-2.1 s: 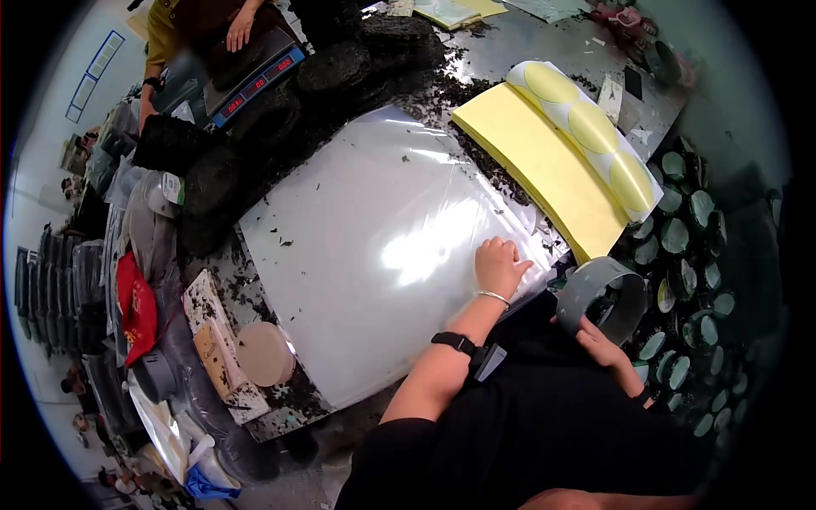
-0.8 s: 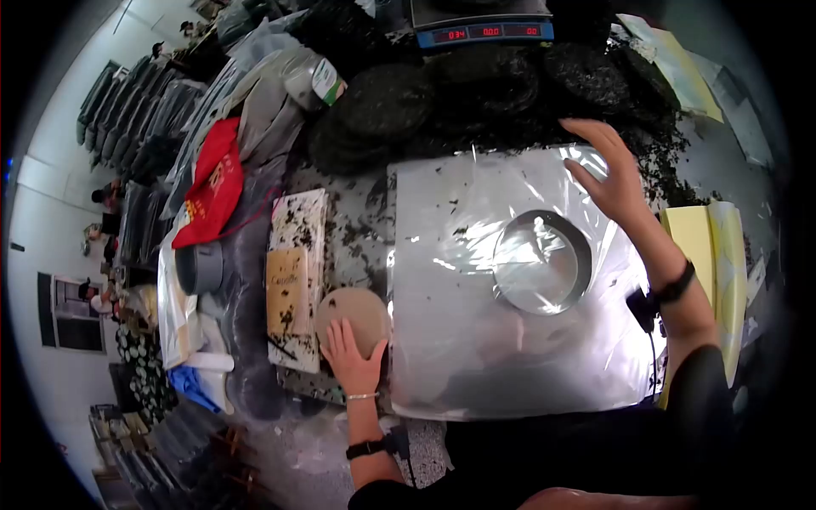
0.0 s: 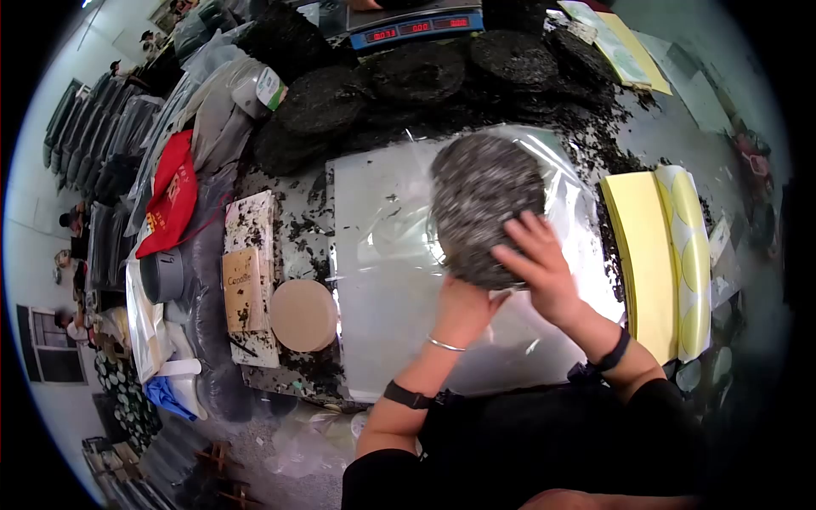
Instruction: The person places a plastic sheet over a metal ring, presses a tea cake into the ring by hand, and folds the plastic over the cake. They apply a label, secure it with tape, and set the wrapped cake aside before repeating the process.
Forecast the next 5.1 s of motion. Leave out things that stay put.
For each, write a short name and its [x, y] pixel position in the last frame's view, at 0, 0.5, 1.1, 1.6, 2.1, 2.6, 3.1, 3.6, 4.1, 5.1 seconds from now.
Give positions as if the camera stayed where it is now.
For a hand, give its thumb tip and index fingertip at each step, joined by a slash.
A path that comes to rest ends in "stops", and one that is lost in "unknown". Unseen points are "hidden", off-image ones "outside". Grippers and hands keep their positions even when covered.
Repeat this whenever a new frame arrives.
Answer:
clear plastic sheet: [472, 268] [472, 268] [472, 268] [472, 268] [472, 268] [472, 268] [472, 268] [484, 256] [463, 221] [487, 245]
dark round tea cake: [487, 208] [476, 238] [479, 233] [477, 237] hidden hidden hidden hidden hidden hidden
dark round tea cake: [416, 73] [416, 73] [416, 73] [407, 67] [482, 242] [477, 245] [481, 243] [483, 244] [485, 238] [492, 236]
left hand: [500, 292]/[492, 273] [477, 272]/[451, 205] [468, 211]/[458, 182] [434, 197]/[450, 183] [510, 258]/[515, 214] [494, 260]/[492, 230] [510, 253]/[497, 222] [513, 249]/[497, 230] [503, 259]/[473, 231] [485, 252]/[488, 218]
right hand: [524, 261]/[500, 242] [492, 272]/[463, 212] [464, 178]/[467, 187] [456, 88]/[419, 66] [518, 290]/[488, 269] [492, 251]/[494, 244] [500, 215]/[493, 204] [662, 334]/[642, 367] [506, 247]/[493, 225] [490, 240]/[490, 224]

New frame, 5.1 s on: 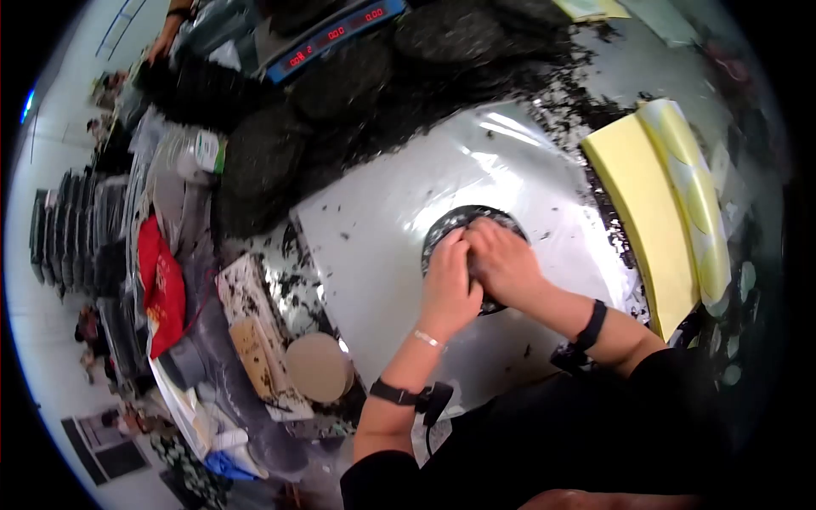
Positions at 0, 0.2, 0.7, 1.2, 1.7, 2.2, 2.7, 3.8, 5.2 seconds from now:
gray metal ring: [476, 258] [476, 258] [476, 258] [476, 258] [476, 258] [476, 258] [539, 321] [557, 300] [495, 274]
clear plastic sheet: [476, 258] [486, 262] [473, 254] [475, 257] [476, 259] [471, 263] [493, 304] hidden hidden
clear plastic sheet: hidden hidden hidden hidden hidden hidden hidden [533, 277] [489, 266]
brown cardboard disc: [318, 367] [318, 367] [318, 367] [318, 367] [318, 367] [318, 367] [318, 367] [318, 367] [446, 297]
dark round tea cake: [476, 258] [493, 264] [477, 256] [478, 258] [476, 260] [471, 263] [493, 304] hidden hidden
round green and white label: hidden hidden [728, 276] [727, 257] [476, 266] [467, 268] [493, 309] hidden hidden
left hand: [473, 274]/[466, 237] [484, 270]/[477, 230] [481, 269]/[474, 234] [481, 269]/[479, 237] [500, 284]/[488, 256] [473, 355]/[483, 317] [539, 338]/[551, 299] [472, 290]/[485, 295] [467, 345]/[469, 328]
right hand: [475, 259]/[471, 242] [524, 279]/[513, 252] [686, 318]/[685, 305] [743, 273]/[738, 276] [504, 312]/[497, 264] [456, 287]/[432, 251] [483, 340]/[459, 311] [568, 372]/[551, 363] [470, 37]/[449, 19]

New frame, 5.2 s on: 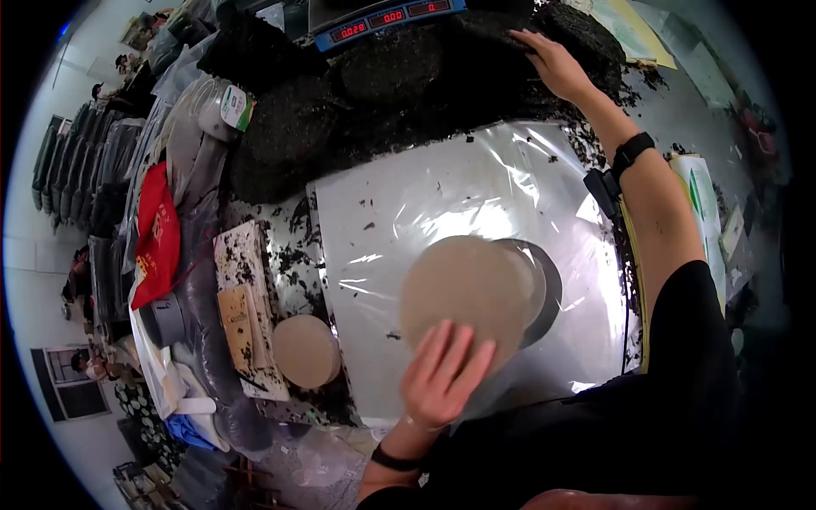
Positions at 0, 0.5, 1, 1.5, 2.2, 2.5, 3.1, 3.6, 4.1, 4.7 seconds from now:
dark round tea cake: [497, 32] [513, 302] [506, 283] [513, 285] hidden hidden hidden hidden hidden hidden
dark round tea cake: hidden [503, 46] [503, 46] [503, 46] [522, 298] [511, 288] [505, 288] [501, 277] stops
left hand: [477, 359]/[483, 342] [526, 350]/[487, 293] [498, 309]/[479, 244] [509, 266]/[508, 226] [526, 333]/[518, 263] [538, 304]/[551, 267] [517, 305]/[520, 271] [531, 301]/[513, 252] [565, 487]/[581, 458] [509, 310]/[502, 297]
right hand: [530, 51]/[514, 29] [540, 358]/[522, 330] [515, 315]/[498, 253] [517, 98]/[510, 60] [542, 352]/[514, 340] [538, 359]/[534, 334] [532, 311]/[526, 304] [584, 285]/[606, 253] [556, 347]/[586, 303] [502, 305]/[495, 271]

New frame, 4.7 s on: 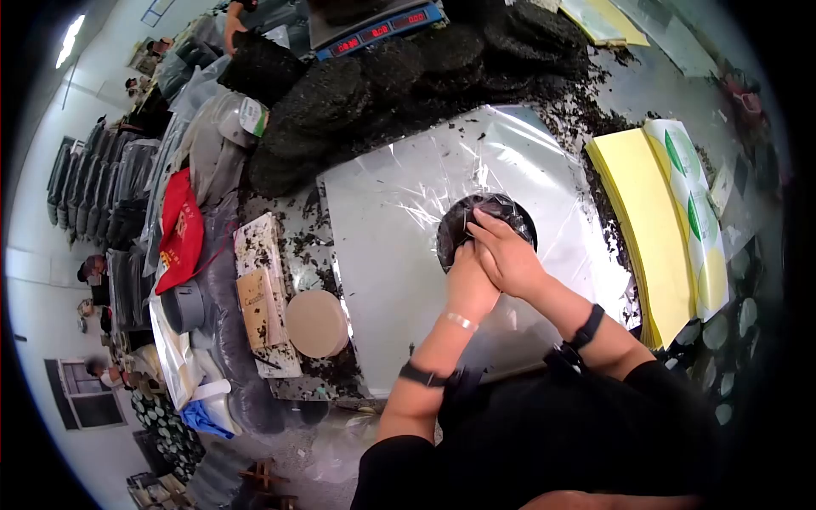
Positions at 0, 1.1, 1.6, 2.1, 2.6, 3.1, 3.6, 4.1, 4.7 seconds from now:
gray metal ring: [488, 238] [488, 238] [488, 238] [488, 238] [488, 238] [488, 238] [506, 298] [620, 408] [667, 337]
clear plastic sheet: [483, 232] [487, 252] [485, 252] [492, 252] [489, 251] [479, 255] [502, 302] [581, 286] hidden
dark round tea cake: [486, 237] [489, 252] [489, 252] [492, 252] [489, 251] [479, 255] [502, 302] [578, 286] hidden
round green and white label: [701, 215] [701, 215] [701, 215] [703, 215] [566, 268] [479, 263] [503, 302] [588, 284] hidden
left hand: [493, 262]/[486, 251] [497, 264]/[502, 223] [494, 260]/[503, 226] [507, 265]/[504, 228] [508, 263]/[499, 229] [485, 309]/[483, 279] [473, 258]/[483, 231] [579, 285]/[550, 265] [572, 307]/[571, 311]
right hand: [484, 253]/[474, 223] [607, 229]/[614, 204] [740, 220]/[739, 220] [699, 224]/[700, 218] [559, 274]/[556, 233] [470, 269]/[451, 236] [485, 335]/[471, 300] [590, 417]/[573, 415] [641, 366]/[644, 353]

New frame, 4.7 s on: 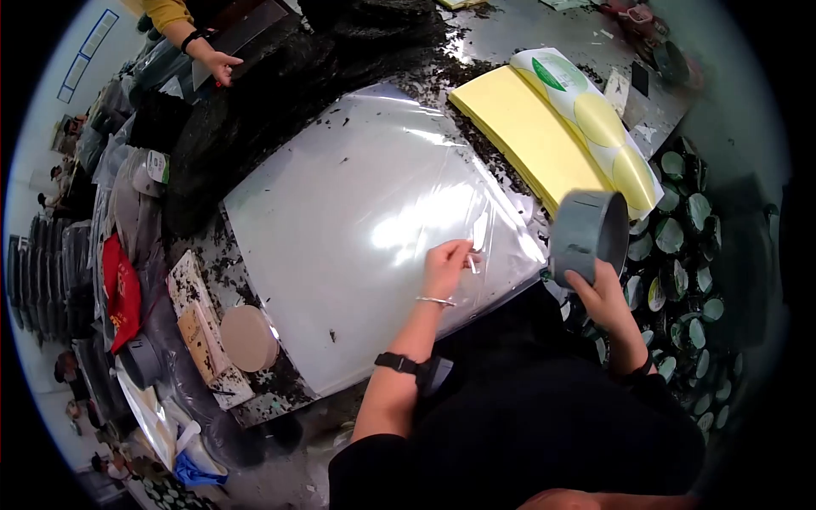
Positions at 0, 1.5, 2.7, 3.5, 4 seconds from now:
gray metal ring: [588, 238] [346, 215] stops
clear plastic sheet: [389, 236] [368, 230] [361, 221] stops
brown cardboard disc: [247, 338] [247, 338] [259, 222] hidden hidden
dark round tea cake: [283, 61] [283, 61] [250, 64] [355, 217] [342, 211]
left hand: [471, 245]/[474, 250] [472, 242]/[469, 241] [279, 261]/[279, 236] [369, 250]/[329, 204] [329, 196]/[313, 170]
right hand: [566, 275]/[566, 262] [454, 359]/[430, 359] [290, 50]/[262, 36] [385, 241]/[343, 198] [346, 163]/[350, 177]

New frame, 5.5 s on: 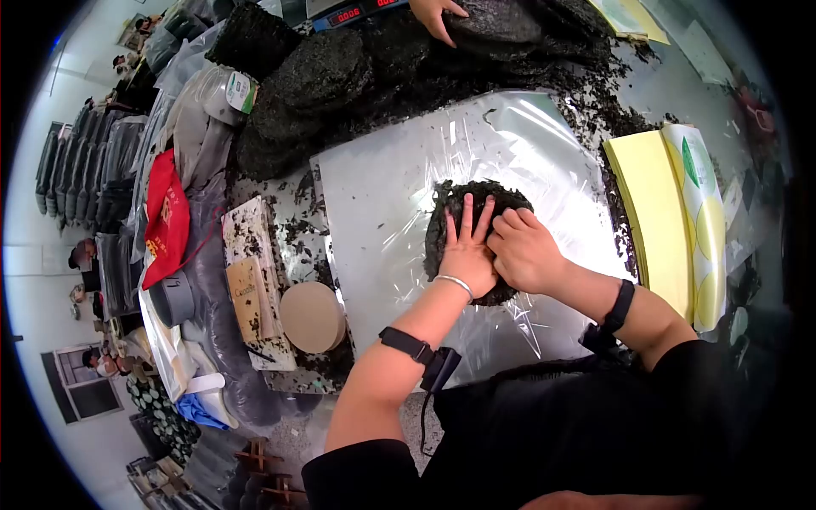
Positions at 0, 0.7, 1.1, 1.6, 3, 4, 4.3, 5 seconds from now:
clear plastic sheet: [482, 245] [482, 245] [493, 280] [469, 252] [495, 246] [484, 250] [481, 249] [468, 270]
dark round tea cake: [478, 242] [476, 239] [476, 238] [476, 252] [499, 245] [487, 250] [482, 249] [468, 270]
round green and white label: [695, 163] [695, 163] [695, 163] [695, 163] [695, 163] [755, 188] [487, 250] [468, 273]
left hand: [499, 258]/[500, 219] [515, 253]/[499, 214] [507, 241]/[497, 220] [505, 312]/[450, 293] [493, 258]/[496, 206] [509, 262]/[490, 213] [502, 267]/[497, 235] [442, 322]/[439, 297]
right hand: [498, 258]/[500, 248] [501, 215]/[498, 205] [638, 333]/[622, 357] [493, 253]/[492, 212] [484, 261]/[479, 229] [758, 204]/[755, 194] [514, 298]/[508, 249] [454, 293]/[429, 257]

